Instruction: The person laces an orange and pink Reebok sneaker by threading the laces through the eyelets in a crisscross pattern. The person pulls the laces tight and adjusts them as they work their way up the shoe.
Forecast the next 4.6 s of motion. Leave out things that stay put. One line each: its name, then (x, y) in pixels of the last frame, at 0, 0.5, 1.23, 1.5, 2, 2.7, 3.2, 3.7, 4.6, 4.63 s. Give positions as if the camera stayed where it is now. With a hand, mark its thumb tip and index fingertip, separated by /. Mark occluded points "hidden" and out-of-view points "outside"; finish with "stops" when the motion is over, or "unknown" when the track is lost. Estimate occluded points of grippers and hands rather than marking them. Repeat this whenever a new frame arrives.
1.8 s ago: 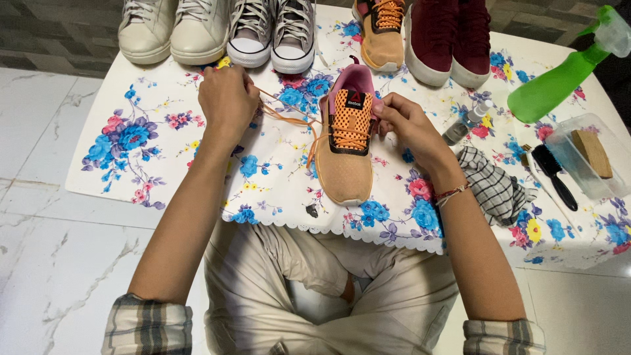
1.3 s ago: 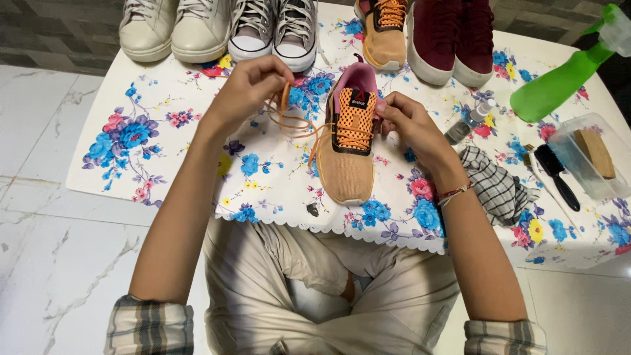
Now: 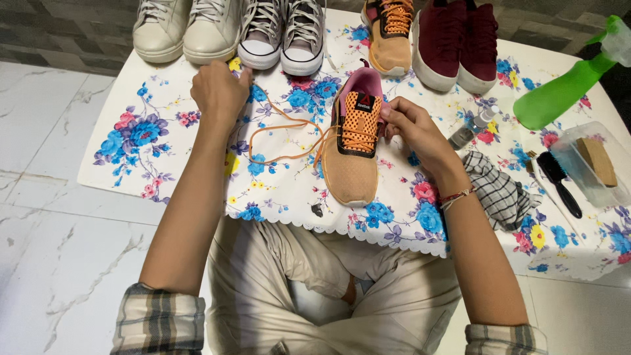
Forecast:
orange shoelace: (306, 126) (308, 127) (318, 143) (319, 143) (327, 138) (355, 142) (359, 142) stops
left hand: (248, 69)/(226, 81) (237, 68)/(232, 89) (327, 117)/(335, 107) (338, 120)/(339, 114) (364, 111)/(363, 104) (367, 130)/(368, 128) (370, 130)/(372, 128) (370, 133)/(370, 131) stops
right hand: (382, 110)/(385, 118) (383, 110)/(383, 120) (382, 112)/(380, 120) (382, 111)/(380, 119) (379, 116)/(380, 126) (386, 119)/(378, 127) (387, 121)/(375, 126) (386, 120)/(375, 124) (378, 136)/(377, 127) (378, 136)/(377, 127)

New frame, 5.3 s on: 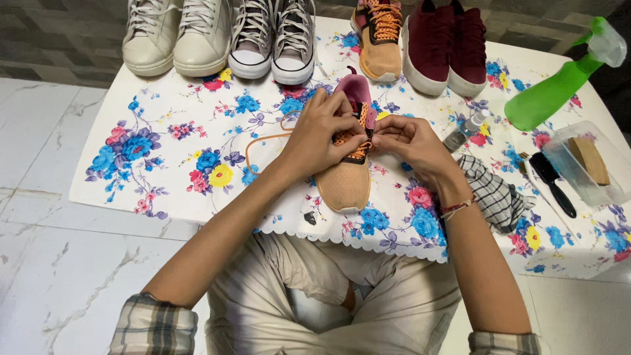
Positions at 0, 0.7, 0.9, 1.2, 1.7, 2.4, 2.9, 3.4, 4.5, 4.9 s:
orange shoelace: (355, 150) (354, 150) (353, 150) (354, 150) (347, 141) stops
left hand: (364, 137)/(358, 135) (363, 139)/(355, 135) (362, 138)/(357, 135) (367, 137)/(363, 135) (335, 93)/(327, 70) (339, 106)/(334, 98) stops
right hand: (372, 142)/(370, 132) (370, 138)/(367, 131) (372, 135)/(369, 135) (372, 147)/(371, 138) (375, 144)/(373, 139) (390, 132)/(388, 134) (396, 126)/(398, 129) (380, 144)/(387, 141) (367, 150)/(368, 143) (388, 138)/(387, 139)

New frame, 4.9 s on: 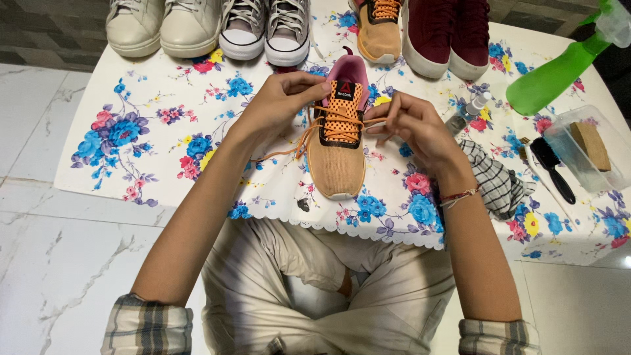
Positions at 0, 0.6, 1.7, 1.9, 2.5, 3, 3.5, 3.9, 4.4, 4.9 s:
right hand: (386, 123)/(385, 124) (403, 102)/(396, 101) (393, 99)/(390, 102) (396, 100)/(395, 97) (392, 102)/(394, 101) (378, 115)/(371, 116) (371, 124)/(374, 121) (374, 122)/(379, 122) (380, 114)/(386, 116) (404, 94)/(402, 95)

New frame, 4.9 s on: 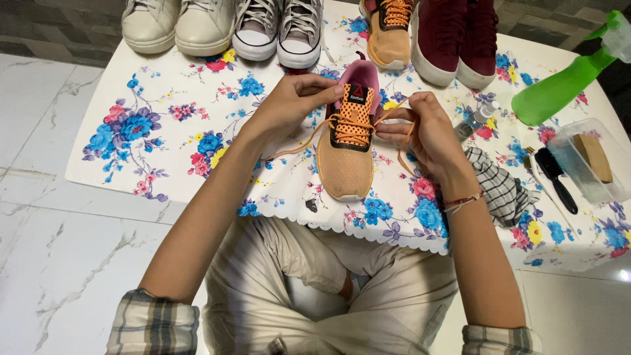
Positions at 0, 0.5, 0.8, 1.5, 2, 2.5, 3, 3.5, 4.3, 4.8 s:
left hand: (350, 91)/(344, 84) (349, 91)/(345, 83) (350, 91)/(346, 84) (333, 93)/(326, 96) (331, 125)/(331, 130) (331, 107)/(329, 112) (328, 112)/(328, 117) (324, 116)/(321, 122) (306, 120)/(302, 124) (314, 113)/(311, 119)
right hand: (414, 99)/(411, 101) (394, 110)/(393, 96) (376, 135)/(379, 128) (388, 119)/(391, 120) (390, 114)/(389, 114) (389, 118)/(389, 118) (384, 122)/(385, 116) (381, 127)/(383, 124) (398, 129)/(399, 131) (397, 123)/(397, 125)

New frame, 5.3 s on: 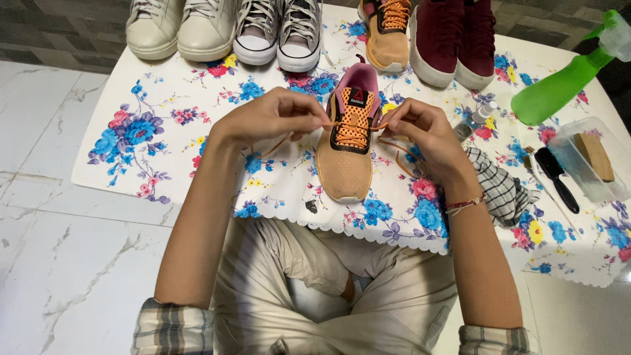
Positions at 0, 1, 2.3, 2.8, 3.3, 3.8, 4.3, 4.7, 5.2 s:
orange shoelace: (352, 128) (351, 131) (350, 128) (352, 130) (353, 131) (350, 134) (356, 139) stops
left hand: (323, 123)/(327, 129) (303, 88)/(302, 91) (347, 105)/(350, 99) (353, 110)/(357, 106) (358, 116)/(361, 111) (359, 119)/(361, 114) (362, 124)/(361, 124) stops
right hand: (387, 124)/(387, 125) (423, 85)/(405, 116) (361, 107)/(373, 115) (377, 117)/(373, 117) (379, 118)/(376, 116) (377, 121)/(378, 119) stops

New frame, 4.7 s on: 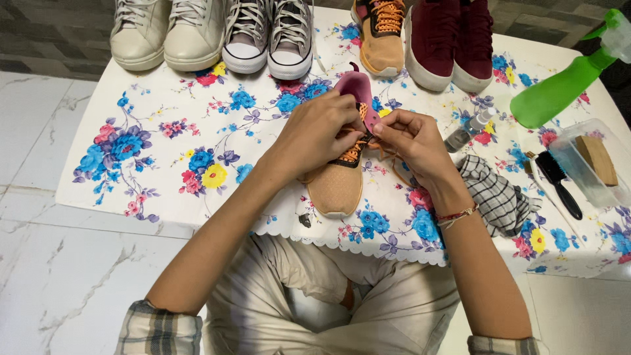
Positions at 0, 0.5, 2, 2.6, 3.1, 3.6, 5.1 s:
left hand: (356, 134)/(353, 135) (357, 134)/(351, 135) (356, 134)/(348, 134) (356, 130)/(350, 132) (357, 134)/(347, 131) (353, 130)/(364, 128) (358, 129)/(348, 131)
right hand: (372, 131)/(372, 131) (372, 130)/(372, 130) (372, 131)/(372, 127) (372, 146)/(372, 127) (371, 146)/(371, 125) (371, 143)/(371, 124) (369, 136)/(368, 124)

